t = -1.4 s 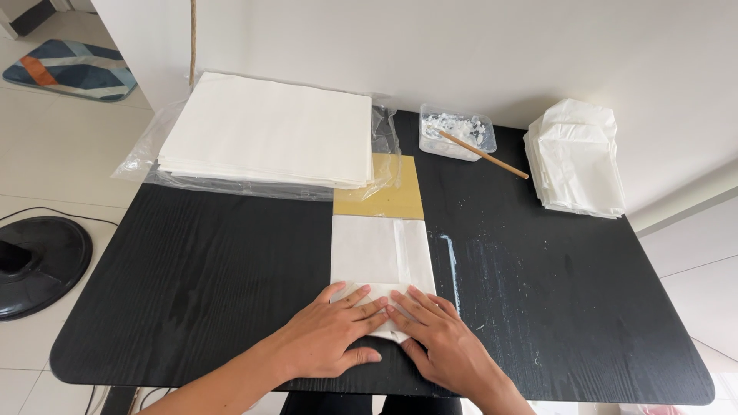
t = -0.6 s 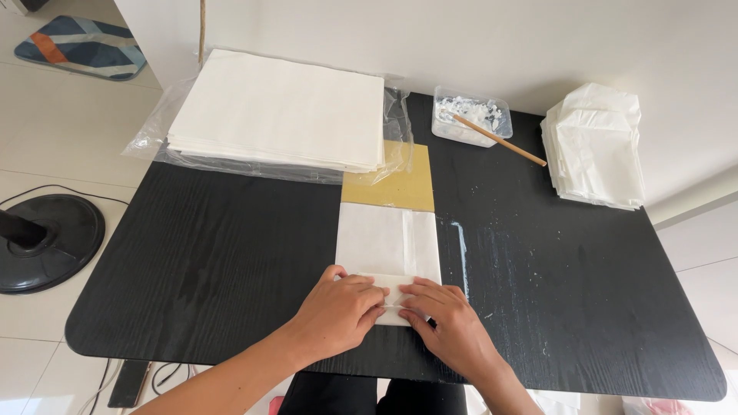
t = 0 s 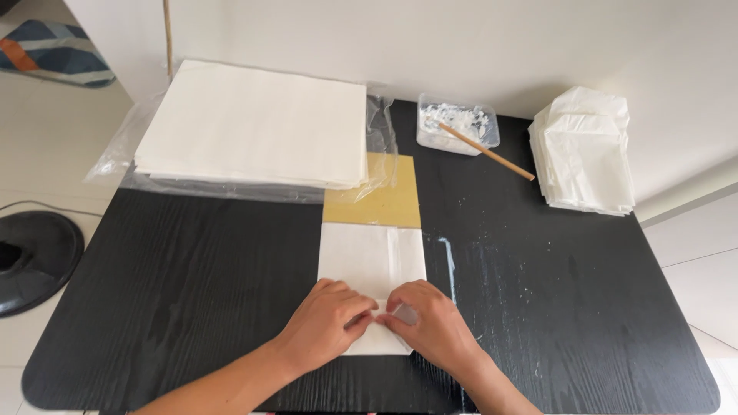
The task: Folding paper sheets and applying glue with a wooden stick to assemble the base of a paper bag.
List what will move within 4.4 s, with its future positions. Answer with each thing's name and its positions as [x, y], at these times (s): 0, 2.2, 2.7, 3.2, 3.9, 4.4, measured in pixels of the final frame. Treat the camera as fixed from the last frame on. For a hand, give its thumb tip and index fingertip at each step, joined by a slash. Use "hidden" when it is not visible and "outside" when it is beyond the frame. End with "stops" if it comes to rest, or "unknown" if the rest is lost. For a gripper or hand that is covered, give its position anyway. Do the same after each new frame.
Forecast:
wooden glue brush: [484, 151] [522, 122] [519, 126] [556, 128] [552, 343] [512, 365]
right hand: [379, 318]/[391, 315] [531, 128]/[524, 130] [528, 129]/[520, 133] [596, 127]/[572, 138] [533, 330]/[514, 321] [469, 354]/[462, 355]

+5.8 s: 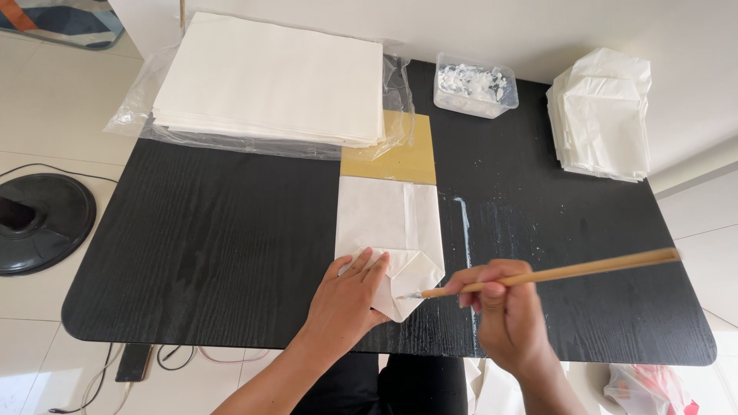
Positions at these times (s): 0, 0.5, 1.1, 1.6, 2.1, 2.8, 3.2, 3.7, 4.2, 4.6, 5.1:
wooden glue brush: [542, 276] [514, 255] [546, 275] [556, 311] [511, 277] [517, 285] [537, 284] [497, 279] [559, 265] [475, 254] [441, 255]
folded white paper bag: [389, 241] [389, 242] [389, 242] [388, 243] [384, 249] stops
left hand: [389, 319]/[387, 257] [392, 317]/[387, 251] [401, 323]/[385, 253] [386, 323]/[385, 248] [381, 326]/[380, 262] [390, 354]/[378, 272] [379, 345]/[372, 266] [378, 341]/[373, 265] [377, 340]/[381, 271] [377, 338]/[378, 277] [378, 339]/[377, 283]
right hand: [492, 285]/[483, 287] [474, 271]/[468, 280] [502, 282]/[495, 286] [517, 318]/[504, 321] [496, 279]/[484, 283] [499, 285]/[492, 287] [520, 281]/[513, 288] [470, 277]/[470, 284] [516, 267]/[510, 275] [441, 274]/[442, 275] [408, 276]/[410, 275]

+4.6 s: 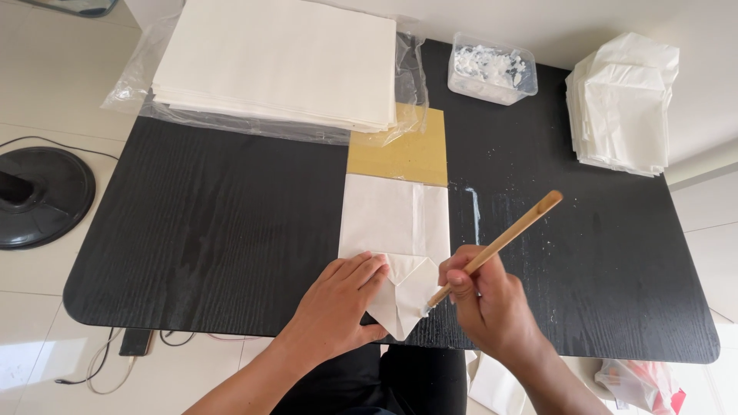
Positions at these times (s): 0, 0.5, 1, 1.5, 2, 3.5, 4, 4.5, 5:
wooden glue brush: [491, 252] [456, 252] [530, 260] [532, 285] [510, 282] [562, 293] [573, 334] [479, 394] [502, 409]
left hand: [384, 330]/[387, 269] [385, 331]/[386, 275] [385, 331]/[385, 293] [387, 331]/[389, 271] [387, 335]/[390, 267] [393, 339]/[389, 262] [397, 371]/[389, 262] [390, 359]/[395, 268] [395, 352]/[391, 272]
right hand: [455, 271]/[455, 272] [421, 272]/[422, 270] [499, 260]/[493, 266] [513, 282]/[505, 288] [490, 280]/[482, 284] [532, 287]/[525, 294] [552, 326]/[549, 327] [472, 406]/[459, 380] outside/[492, 394]

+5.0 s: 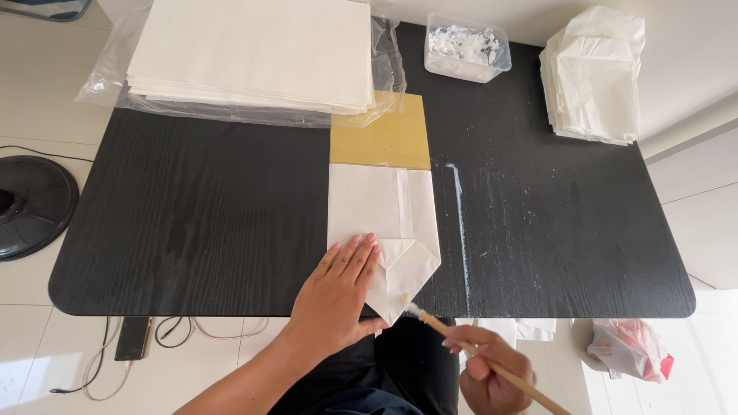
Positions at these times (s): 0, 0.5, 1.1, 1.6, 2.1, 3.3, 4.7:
wooden glue brush: [489, 363] [510, 363] [503, 363] [513, 357] [501, 363] [493, 368] [507, 343]
left hand: [387, 326]/[378, 247] [384, 326]/[376, 250] [382, 323]/[376, 251] [382, 321]/[376, 250] [383, 325]/[376, 250] [374, 321]/[366, 252] [375, 322]/[357, 250]
right hand: [475, 372]/[480, 351] [499, 367]/[495, 352] [487, 364]/[482, 349] [509, 361]/[498, 347] [515, 370]/[515, 371] [498, 373]/[490, 363] [450, 335]/[455, 330]

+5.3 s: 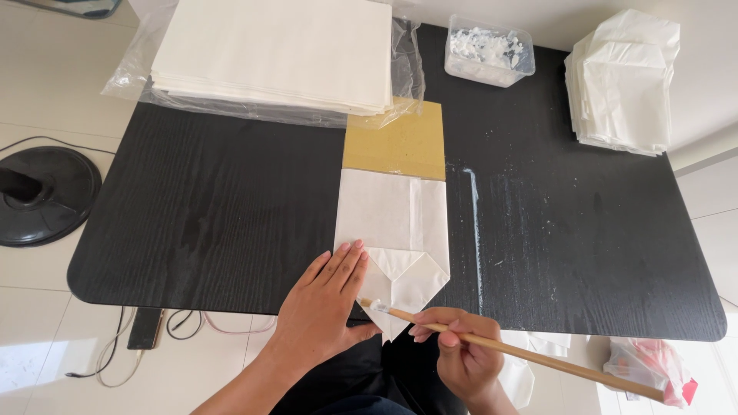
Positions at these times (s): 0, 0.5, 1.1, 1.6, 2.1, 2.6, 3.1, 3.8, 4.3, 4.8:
wooden glue brush: [512, 350] [546, 380] [510, 372] [489, 371] [503, 381] [514, 317] [571, 356] [475, 389] [527, 379] [493, 373]
right hand: [452, 337]/[458, 329] [481, 366]/[480, 362] [467, 364]/[471, 354] [478, 381]/[486, 367] [493, 384]/[484, 371] [468, 310]/[467, 310] [530, 346]/[525, 340] [480, 409]/[470, 384] [473, 376]/[455, 351] [494, 399]/[483, 361]

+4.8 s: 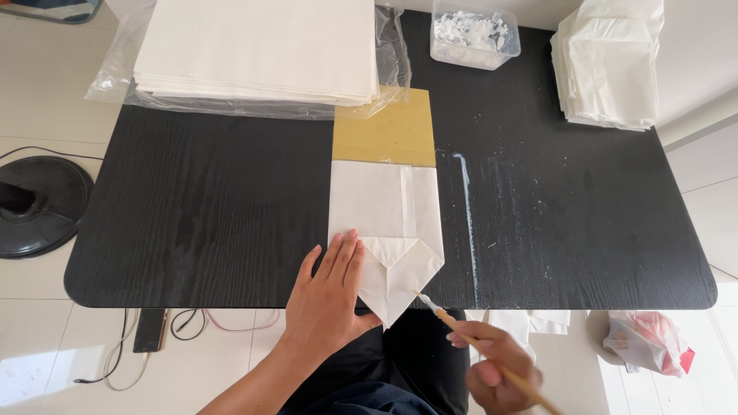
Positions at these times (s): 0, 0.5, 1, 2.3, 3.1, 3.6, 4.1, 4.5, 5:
wooden glue brush: [489, 354] [489, 363] [522, 359] [534, 320] [556, 301] [530, 279] [512, 280] [559, 291] [531, 287]
right hand: [491, 378]/[479, 343] [493, 384]/[469, 361] [473, 349]/[455, 339] [487, 312]/[470, 308] [511, 296]/[498, 298] [465, 275]/[474, 279] [456, 274]/[463, 278] [496, 282]/[503, 288] [470, 279]/[475, 284]

